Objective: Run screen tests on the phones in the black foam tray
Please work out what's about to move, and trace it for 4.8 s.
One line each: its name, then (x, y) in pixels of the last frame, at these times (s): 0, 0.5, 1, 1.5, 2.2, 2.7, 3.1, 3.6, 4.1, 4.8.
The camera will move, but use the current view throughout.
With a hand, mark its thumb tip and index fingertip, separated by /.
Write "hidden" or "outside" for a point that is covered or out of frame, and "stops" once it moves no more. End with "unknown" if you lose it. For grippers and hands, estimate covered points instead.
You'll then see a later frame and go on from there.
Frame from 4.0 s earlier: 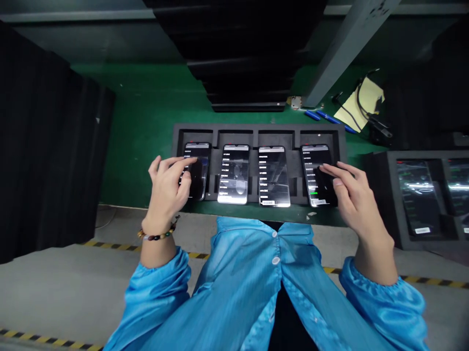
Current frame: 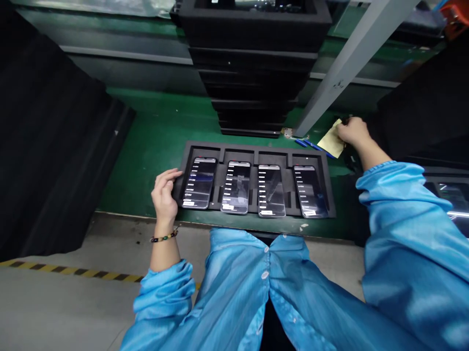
short black adapter cable: hidden hidden hidden hidden (337, 223) (327, 228) (327, 228) (325, 226) (327, 227) (332, 229)
left hand: (170, 181)/(181, 175) (176, 181)/(187, 175) (293, 194)/(302, 191) (299, 194)/(310, 191) (297, 194)/(308, 191) (308, 168)/(309, 162) (308, 169)/(310, 162) (308, 171)/(311, 160) (306, 169)/(309, 160) (265, 177)/(267, 164)

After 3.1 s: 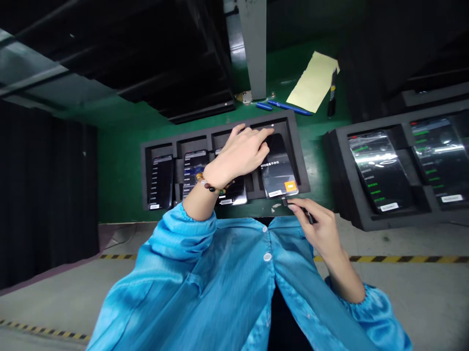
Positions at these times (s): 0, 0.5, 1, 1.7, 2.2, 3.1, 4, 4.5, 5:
short black adapter cable: hidden hidden hidden (264, 225) (253, 221) (247, 213) (238, 218) (243, 216) (243, 216)
short black adapter cable: hidden hidden hidden hidden hidden hidden hidden (211, 225) (205, 215)
black smartphone: (234, 189) (234, 189) (234, 189) (234, 189) (224, 178) (226, 178) stops
black smartphone: (194, 174) (194, 174) (194, 174) (194, 174) (194, 174) (194, 174) (194, 174) (194, 174) (199, 184)
left hand: (264, 144)/(272, 132) (264, 146)/(272, 130) (253, 146)/(263, 131) (213, 167)/(217, 150) (222, 188)/(221, 160) (229, 168)/(224, 154) (157, 179)/(169, 168) (175, 199)/(187, 188) (185, 172)/(191, 154)
right hand: (292, 209)/(287, 205) (292, 208)/(289, 200) (301, 213)/(308, 192) (259, 228)/(257, 223) (243, 222)/(245, 220) (237, 216)/(241, 215) (241, 239)/(227, 220) (206, 233)/(216, 235) (200, 222)/(212, 223)

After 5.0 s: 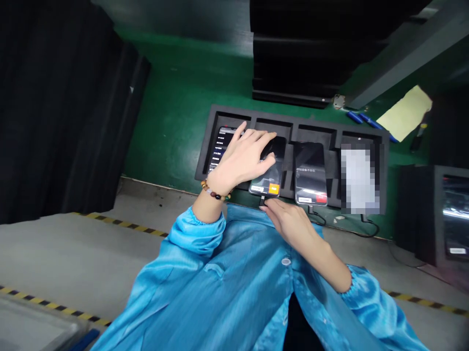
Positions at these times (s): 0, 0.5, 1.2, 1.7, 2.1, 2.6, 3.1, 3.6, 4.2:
short black adapter cable: (264, 203) (265, 202) (286, 212) stops
black smartphone: (268, 169) (270, 167) (278, 166) stops
left hand: (272, 152)/(277, 135) (275, 149)/(275, 135) (279, 170)/(293, 158) (261, 195)/(272, 189) (258, 186)/(271, 173) (263, 179)/(274, 164) (290, 201)/(309, 193) (308, 216)/(332, 209) (310, 217)/(330, 211)
right hand: (263, 209)/(268, 213) (262, 206)/(265, 212) (392, 231)/(390, 213) (399, 221)/(404, 204) (397, 214)/(397, 199) (402, 213)/(400, 195) (393, 208)/(380, 191) (389, 211)/(386, 198) (356, 226)/(367, 224)

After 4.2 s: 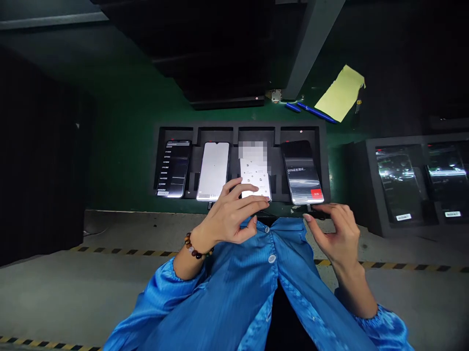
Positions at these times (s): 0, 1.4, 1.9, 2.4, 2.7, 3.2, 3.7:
short black adapter cable: (320, 215) (316, 211) (316, 213) (318, 215) (323, 221) (203, 228) (199, 218)
black foam tray: (235, 163) (235, 163) (235, 163) (235, 163) (242, 167) stops
black smartphone: (174, 169) (174, 169) (174, 169) (174, 169) (174, 169) (184, 185) (189, 184)
left hand: (253, 216)/(269, 207) (222, 194)/(231, 181) (208, 194)/(218, 183) (171, 179)/(173, 163) (146, 186)/(154, 176) (178, 179)/(171, 159) (174, 159)/(181, 154)
right hand: (307, 214)/(315, 210) (302, 212)/(310, 210) (302, 211)/(309, 212) (304, 211)/(311, 209) (309, 217)/(315, 223) (199, 238)/(205, 238) (194, 225)/(203, 226)

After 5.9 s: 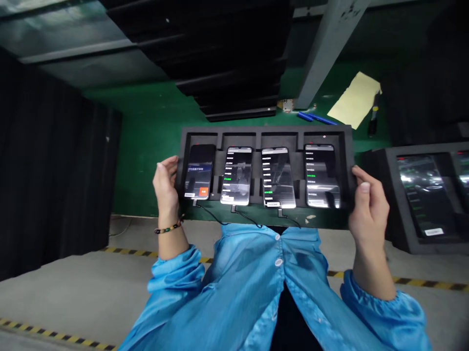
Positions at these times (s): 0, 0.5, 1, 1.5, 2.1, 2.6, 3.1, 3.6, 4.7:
short black adapter cable: (208, 213) (208, 213) (208, 213) (208, 213) (208, 213) (208, 213) (208, 213) (208, 213) (199, 210)
left hand: (157, 163)/(175, 159) (168, 168)/(175, 164) (271, 187)/(269, 166) (218, 257)/(241, 226) (214, 190)/(219, 172) (184, 188)/(187, 174) (199, 195)/(188, 173) (192, 185)/(183, 166) (189, 145)/(201, 149)

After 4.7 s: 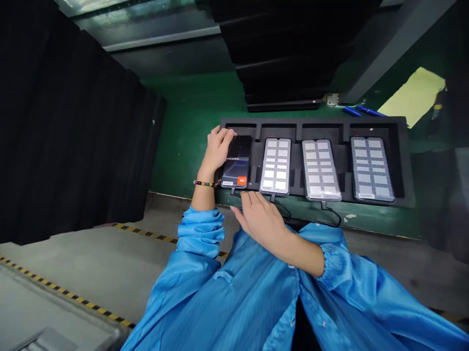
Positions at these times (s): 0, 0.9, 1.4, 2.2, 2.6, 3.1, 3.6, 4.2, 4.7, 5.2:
short black adapter cable: (236, 193) (235, 196) (236, 196) (236, 197) (237, 197) (287, 234) (354, 147) (412, 70) (427, 103) (427, 103)
short black adapter cable: (336, 214) (336, 214) (336, 214) (336, 214) (336, 214) (336, 214) (336, 214) (336, 214) (333, 211) (341, 224)
short black adapter cable: (284, 208) (284, 208) (284, 208) (284, 208) (284, 208) (284, 208) (284, 208) (284, 208) (280, 206) (285, 218)
left hand: (232, 129)/(238, 137) (228, 134)/(235, 141) (223, 150)/(231, 142) (220, 158)/(231, 155) (200, 162)/(221, 163) (232, 185)/(223, 157) (225, 172)/(220, 153) (224, 169)/(221, 153) (274, 201)/(282, 204) (292, 205)/(294, 222)
right hand: (235, 206)/(243, 200) (230, 196)/(243, 200) (233, 194)/(244, 200) (233, 195)/(243, 201) (233, 196)/(242, 201) (284, 237)/(282, 247) unknown

